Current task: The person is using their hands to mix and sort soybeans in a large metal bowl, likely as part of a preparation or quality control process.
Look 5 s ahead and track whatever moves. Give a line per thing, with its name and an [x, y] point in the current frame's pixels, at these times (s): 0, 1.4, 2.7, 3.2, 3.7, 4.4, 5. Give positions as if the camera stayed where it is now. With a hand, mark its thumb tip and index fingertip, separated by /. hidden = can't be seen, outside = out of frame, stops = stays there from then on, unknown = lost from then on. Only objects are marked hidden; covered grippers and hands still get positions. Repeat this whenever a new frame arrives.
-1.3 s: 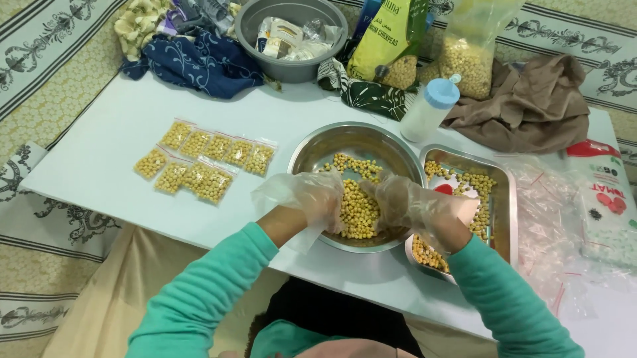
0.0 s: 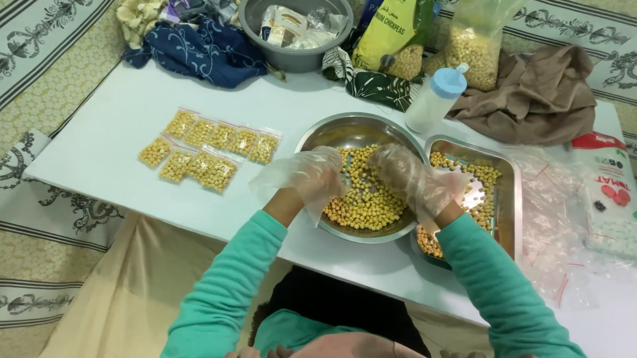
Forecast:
pile of loose yellow soybeans: [363, 196] [363, 196] [365, 202] [369, 198] [363, 174] [365, 194] [361, 189]
left hand: [344, 182]/[331, 172] [328, 161]/[332, 155] [353, 231]/[341, 208] [355, 187]/[343, 170] [362, 183]/[360, 185] [345, 184]/[350, 174] [355, 192]/[351, 180]
right hand: [375, 165]/[374, 156] [371, 170]/[363, 175] [402, 218]/[374, 185] [373, 185]/[362, 157] [369, 180]/[367, 190] [374, 190]/[365, 185] [359, 190]/[367, 195]

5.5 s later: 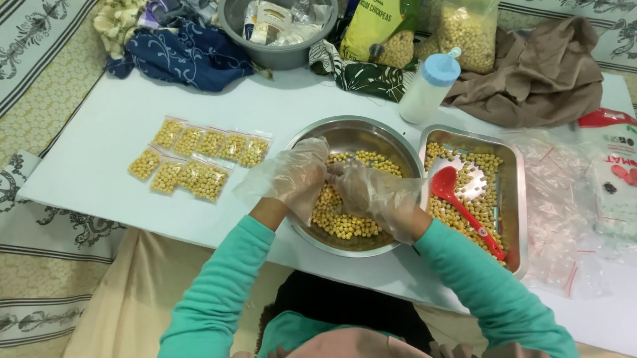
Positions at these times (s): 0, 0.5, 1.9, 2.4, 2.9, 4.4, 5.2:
pile of loose yellow soybeans: [348, 199] [350, 203] [355, 183] [356, 197] [355, 194] [350, 170] [353, 154]
left hand: [317, 182]/[326, 153] [322, 171]/[323, 169] [343, 226]/[339, 197] [333, 182]/[334, 162] [343, 191]/[339, 183] [338, 177]/[336, 162] [337, 188]/[342, 178]
right hand: [349, 185]/[329, 171] [350, 181]/[341, 158] [356, 212]/[343, 202] [352, 156]/[347, 150] [366, 197]/[354, 169] [360, 160]/[355, 159] [378, 208]/[351, 201]

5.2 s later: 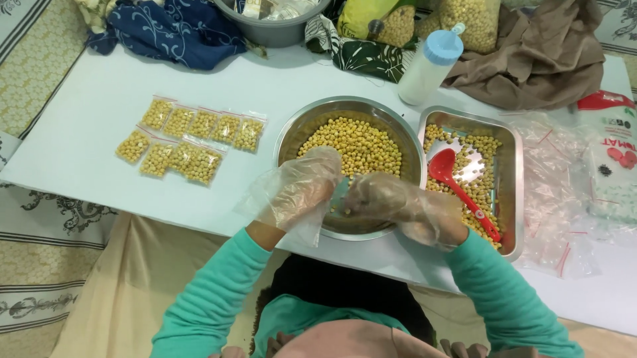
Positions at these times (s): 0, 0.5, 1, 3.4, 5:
pile of loose yellow soybeans: [352, 147] [343, 154] [343, 154] [356, 176] [357, 187]
left hand: [335, 181]/[340, 171] [339, 202]/[349, 200] [342, 206]/[345, 203] [315, 165]/[325, 149] [339, 142]/[329, 148]
right hand: [377, 202]/[349, 195] [399, 206]/[378, 195] [402, 167]/[384, 162] [335, 209]/[318, 178] [352, 165]/[361, 139]

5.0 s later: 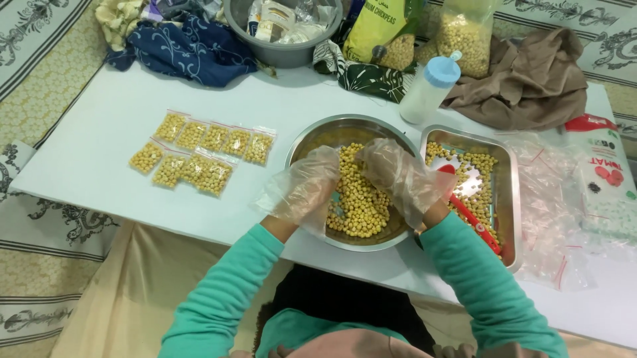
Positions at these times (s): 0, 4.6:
right hand: [353, 176]/[361, 152] [364, 155]/[364, 159]

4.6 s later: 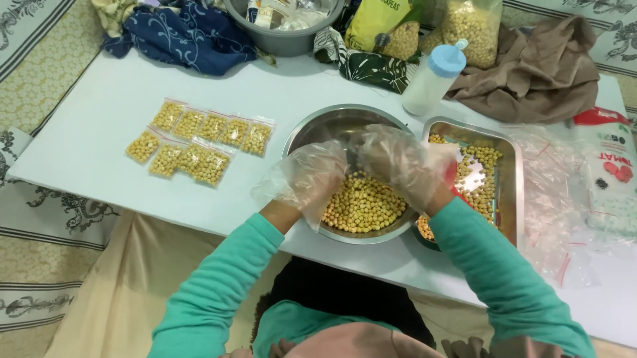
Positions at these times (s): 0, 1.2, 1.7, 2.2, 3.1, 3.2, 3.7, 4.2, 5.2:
pile of loose yellow soybeans: [362, 201] [356, 199] [353, 186] [348, 172] [358, 168] [363, 164] [364, 153] [356, 141] [358, 141]
left hand: [339, 164]/[338, 156] [345, 186]/[334, 158] [335, 198]/[318, 177] [352, 176]/[344, 172] [340, 178]/[334, 159] [356, 176]/[332, 165] [345, 166]/[344, 141] [346, 176]/[341, 159] [345, 184]/[345, 166]
right hand: [364, 155]/[364, 159] [376, 176]/[372, 169] [384, 153]/[371, 163] [356, 175]/[349, 166] [365, 204]/[355, 192] [360, 201]/[353, 205] [372, 191]/[369, 194] [391, 177]/[376, 182] [393, 166]/[381, 182]

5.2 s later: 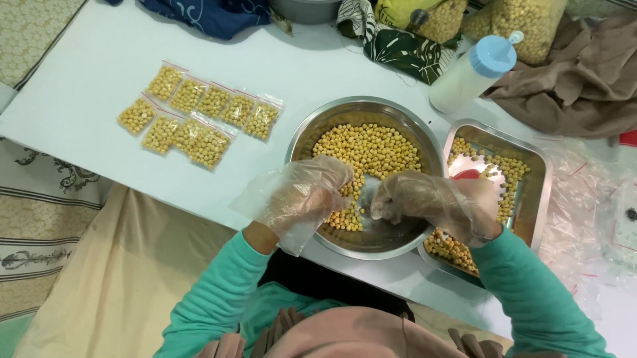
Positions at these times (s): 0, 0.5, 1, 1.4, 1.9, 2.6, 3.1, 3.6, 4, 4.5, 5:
pile of loose yellow soybeans: [365, 159] [374, 166] [346, 175] [377, 178] [362, 195] [367, 210] [367, 194] [368, 183] [363, 175] [363, 195] [359, 191]
left hand: [344, 204]/[346, 185] [325, 182]/[322, 151] [297, 140]/[319, 126] [308, 138]/[319, 120] [341, 157]/[346, 141] [361, 189]/[356, 161] [350, 185]/[350, 171] [340, 174]/[341, 164] [375, 211]/[357, 193] [351, 169]/[345, 152] [350, 192]/[350, 179]
right hand: [401, 201]/[385, 211] [409, 205]/[391, 198] [403, 143]/[370, 121] [374, 214]/[349, 210] [361, 188]/[333, 162] [391, 181]/[380, 164] [369, 179]/[362, 160] [349, 209]/[336, 175] [388, 208]/[371, 179] [361, 172]/[357, 139] [374, 195]/[359, 188]

